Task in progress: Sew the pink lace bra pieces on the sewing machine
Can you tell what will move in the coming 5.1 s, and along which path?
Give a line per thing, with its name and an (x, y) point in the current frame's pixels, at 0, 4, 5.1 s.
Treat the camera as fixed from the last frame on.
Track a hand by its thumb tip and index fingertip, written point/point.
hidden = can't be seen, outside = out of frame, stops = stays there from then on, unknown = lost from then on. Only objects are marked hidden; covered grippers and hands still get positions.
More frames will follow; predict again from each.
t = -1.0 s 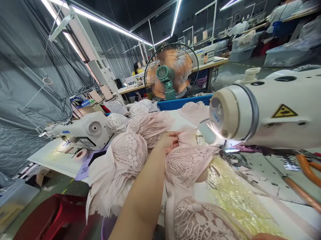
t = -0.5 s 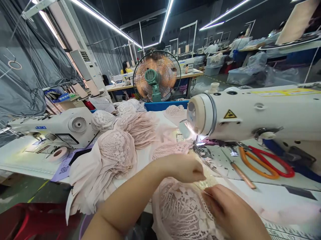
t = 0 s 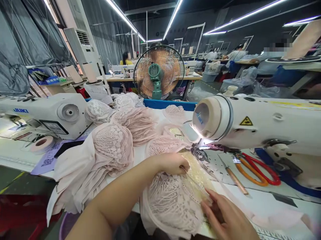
pink lace bra piece: (173, 201) (174, 208) (183, 191)
left hand: (183, 173)/(184, 178) (189, 168)/(191, 168) (184, 160)/(186, 156)
right hand: (205, 205)/(205, 191) (202, 206)/(198, 198) (205, 195)/(207, 209)

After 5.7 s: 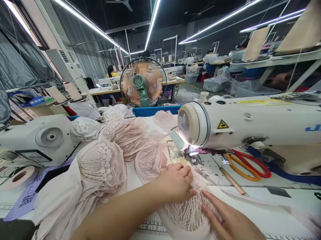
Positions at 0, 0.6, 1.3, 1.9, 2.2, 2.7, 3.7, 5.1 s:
pink lace bra piece: (184, 210) (187, 206) (185, 198) (187, 194) (190, 187) (188, 179) (178, 173) (173, 157)
left hand: (198, 194)/(192, 173) (201, 184)/(190, 167) (198, 178)/(190, 162) (187, 177)/(189, 172) (204, 197)/(189, 168) (183, 196)/(179, 171) (165, 193)/(164, 185) (167, 168)/(163, 155)
right hand: (206, 204)/(200, 191) (203, 192)/(196, 182) (201, 185)/(193, 177) (200, 180)/(192, 173) (204, 189)/(197, 180) (200, 182)/(194, 175) (196, 183)/(192, 175) (196, 178)/(191, 169)

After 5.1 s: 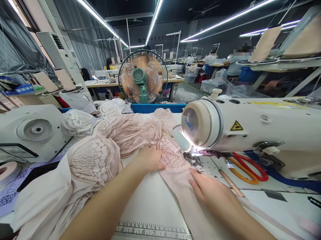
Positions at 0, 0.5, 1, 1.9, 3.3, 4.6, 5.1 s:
pink lace bra piece: (172, 157) (170, 153) (169, 149) (165, 143) (165, 138) (167, 118) (168, 122)
pink lace bra piece: (92, 159) (92, 159) (92, 159) (92, 159) (92, 159) (92, 159) (91, 166)
left hand: (166, 168)/(162, 155) (164, 163)/(162, 148) (162, 156)/(164, 144) (194, 198)/(192, 182) (187, 183)/(187, 168) (175, 142)/(174, 132) (82, 153)/(79, 151)
right hand: (195, 179)/(190, 170) (197, 181)/(190, 173) (201, 188)/(194, 179) (208, 203)/(199, 191) (196, 182)/(191, 169) (195, 187)/(189, 179) unknown

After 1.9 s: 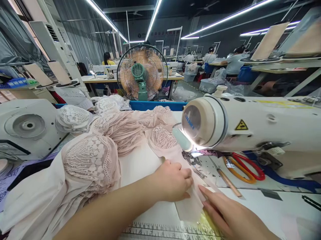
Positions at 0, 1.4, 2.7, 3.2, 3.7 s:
pink lace bra piece: (165, 142) (164, 136) (167, 116) (168, 120) (168, 120)
left hand: (192, 197)/(190, 181) (185, 182)/(185, 167) (174, 141)/(173, 130) (77, 151)/(74, 148) (53, 141)/(63, 141)
right hand: (206, 203)/(197, 190) (195, 181)/(189, 168) (193, 186)/(187, 178) unknown

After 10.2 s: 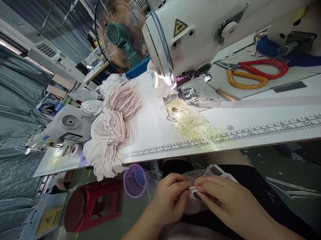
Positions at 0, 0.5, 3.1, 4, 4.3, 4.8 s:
pink lace bra piece: (197, 192) (197, 192) (211, 195) (205, 194) (201, 195) (203, 197)
left hand: (189, 195)/(196, 186) (192, 197)/(197, 192) (185, 197)/(190, 198) (178, 191)/(178, 192) (178, 192)/(177, 193) (176, 200)/(180, 201)
right hand: (200, 190)/(199, 196) (200, 193)/(199, 200) (231, 186)/(231, 185) (224, 174)/(217, 166) (218, 178)/(211, 165) (228, 194)/(223, 192)

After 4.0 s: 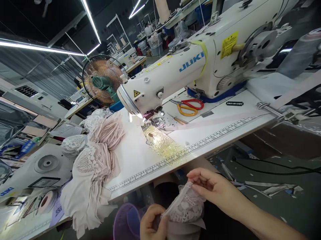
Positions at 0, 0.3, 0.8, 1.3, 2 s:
left hand: (165, 215)/(167, 218) (165, 217)/(167, 220) (165, 227)/(168, 226) (166, 226)/(169, 225) (164, 223)/(166, 223)
right hand: (191, 184)/(187, 179) (188, 189)/(183, 179) (200, 203)/(196, 202) (197, 198)/(186, 187) (187, 188)/(183, 185)

